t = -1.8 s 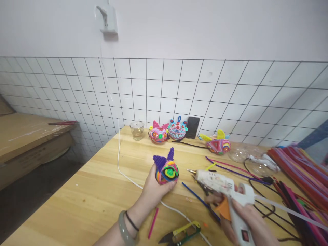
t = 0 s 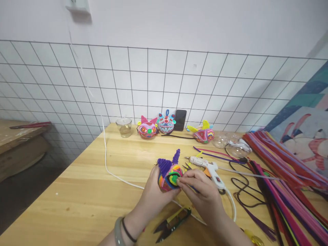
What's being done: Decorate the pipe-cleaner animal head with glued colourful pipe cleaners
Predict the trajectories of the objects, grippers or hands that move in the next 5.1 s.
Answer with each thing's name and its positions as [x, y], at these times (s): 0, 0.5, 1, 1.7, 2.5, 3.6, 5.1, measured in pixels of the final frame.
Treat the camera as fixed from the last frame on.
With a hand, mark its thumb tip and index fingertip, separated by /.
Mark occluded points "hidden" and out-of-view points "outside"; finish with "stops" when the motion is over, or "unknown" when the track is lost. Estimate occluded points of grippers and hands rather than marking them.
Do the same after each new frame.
pipe-cleaner animal head with purple ears: [170, 176] [171, 176] [170, 175] [169, 175] [166, 170] [158, 165] [151, 159]
white hot glue gun: [209, 167] [209, 167] [209, 167] [209, 167] [209, 167] [209, 167] [197, 177]
left hand: [181, 187]/[171, 167] [180, 188]/[171, 166] [179, 185]/[170, 165] [178, 186]/[170, 167] [176, 186]/[167, 164] [158, 175]/[156, 158] [158, 168]/[150, 154]
right hand: [181, 182]/[176, 181] [181, 182]/[175, 181] [181, 186]/[174, 177] [180, 187]/[174, 178] [195, 178]/[188, 169] [182, 185]/[184, 193] [193, 186]/[187, 195]

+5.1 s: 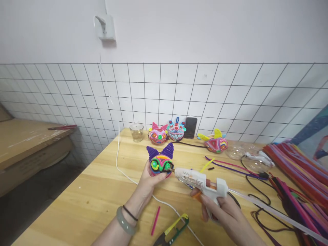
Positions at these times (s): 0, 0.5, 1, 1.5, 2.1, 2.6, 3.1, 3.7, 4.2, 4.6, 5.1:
white hot glue gun: [206, 186] [206, 186] [205, 186] [205, 185] [205, 184] [205, 184] [204, 184] [204, 184] [205, 184] [209, 183] [218, 172]
right hand: [202, 194]/[196, 204] [200, 193]/[195, 197] [200, 193]/[196, 200] [200, 194]/[201, 210] [201, 194]/[206, 217] [201, 194]/[204, 215] [201, 193]/[206, 217] [201, 193]/[209, 220] [201, 193]/[208, 219] [201, 191]/[209, 222] [212, 172]/[220, 187]

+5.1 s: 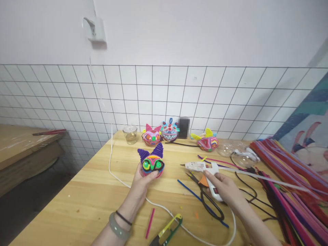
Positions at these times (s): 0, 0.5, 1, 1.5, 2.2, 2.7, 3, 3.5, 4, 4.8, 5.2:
pipe-cleaner animal head with purple ears: [152, 163] [157, 166] [163, 171] [173, 178] [174, 180] [174, 180] [174, 180] [175, 181] [174, 180] [142, 159] [142, 157]
left hand: [158, 171]/[151, 159] [162, 175]/[155, 161] [170, 182]/[162, 166] [179, 196]/[173, 174] [180, 198]/[174, 174] [179, 198]/[175, 176] [179, 197]/[174, 176] [180, 198]/[175, 177] [179, 197]/[173, 176] [151, 168]/[139, 154] [149, 166]/[138, 154]
right hand: [204, 171]/[212, 185] [199, 181]/[200, 186] [183, 189]/[180, 192] [185, 189]/[182, 189] [184, 189]/[183, 192] [183, 189]/[183, 190] [186, 184]/[185, 185] [183, 187]/[185, 190] [185, 185]/[186, 189] [186, 188]/[187, 194] [185, 189]/[185, 194]

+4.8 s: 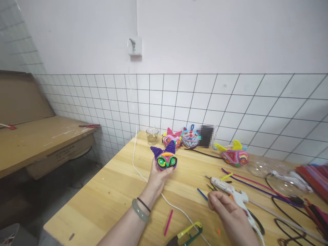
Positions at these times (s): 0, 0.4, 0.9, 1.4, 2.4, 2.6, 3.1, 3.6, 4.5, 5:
pipe-cleaner animal head with purple ears: [166, 159] [165, 157] [165, 156] [168, 157] [179, 153] [175, 154] [183, 140] [176, 162] stops
left hand: [174, 168]/[162, 154] [171, 167]/[161, 154] [171, 166]/[161, 154] [172, 168]/[162, 151] [159, 157]/[162, 161] [154, 156]/[161, 153] [163, 159]/[163, 168] [153, 155]/[164, 154] [174, 168]/[171, 156] [178, 172]/[169, 158]
right hand: [209, 195]/[209, 203] [207, 197]/[206, 202] [197, 184]/[194, 181] [174, 153]/[170, 152] [184, 149]/[176, 149] [180, 150]/[171, 153] [190, 137]/[179, 136] [178, 155]/[171, 160] [176, 157]/[171, 160] [207, 194]/[217, 205]

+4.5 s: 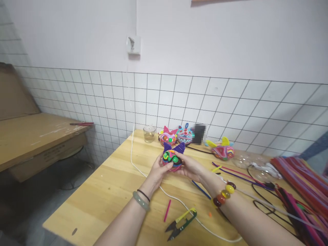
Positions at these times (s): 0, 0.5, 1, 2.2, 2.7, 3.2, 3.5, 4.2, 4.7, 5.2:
yellow pipe cleaner: [216, 169] [216, 169] [216, 169] [216, 169] [217, 168] [219, 158] [220, 137] [182, 170] [185, 177] [183, 173]
left hand: [172, 162]/[169, 152] [176, 166]/[167, 154] [177, 170]/[166, 154] [174, 163]/[168, 158] [173, 160]/[166, 156] [173, 160]/[166, 156] [173, 160]/[166, 156] [170, 158]/[166, 155] [177, 164]/[169, 155] [180, 166]/[172, 156]
right hand: [173, 152]/[169, 155] [201, 184]/[209, 192] [220, 190]/[216, 186] [249, 180]/[244, 184] [215, 163]/[213, 161] [222, 155]/[222, 153] [230, 143]/[222, 142] [190, 181]/[180, 174] [184, 179]/[178, 172] [187, 177]/[182, 176]

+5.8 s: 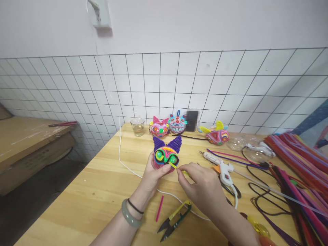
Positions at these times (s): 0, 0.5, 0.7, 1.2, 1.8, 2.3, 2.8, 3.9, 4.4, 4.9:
pipe-cleaner animal head with purple ears: [167, 154] [167, 156] [167, 156] [168, 158] [168, 160] [169, 161] [169, 161] [156, 151] [160, 152] [163, 153]
white hot glue gun: [222, 165] [222, 165] [222, 165] [222, 165] [222, 165] [222, 165] [222, 165] [222, 165] [222, 165] [231, 159]
yellow pipe cleaner: [179, 171] [185, 175] [186, 175] [185, 175] [182, 170] [190, 168] [190, 168] [184, 220] stops
left hand: [172, 165]/[164, 151] [172, 165]/[164, 152] [172, 166]/[164, 153] [171, 166]/[166, 154] [168, 163]/[168, 155] [168, 163]/[169, 156] [168, 163]/[169, 158] [159, 155]/[153, 148] [166, 162]/[156, 149] [167, 162]/[159, 150]
right hand: [181, 170]/[179, 172] [180, 170]/[179, 174] [180, 170]/[179, 173] [179, 171]/[175, 173] [179, 170]/[178, 172] [181, 167]/[179, 170] [180, 167]/[179, 169] [205, 179]/[206, 186] [219, 168]/[228, 179] [222, 166]/[220, 180]

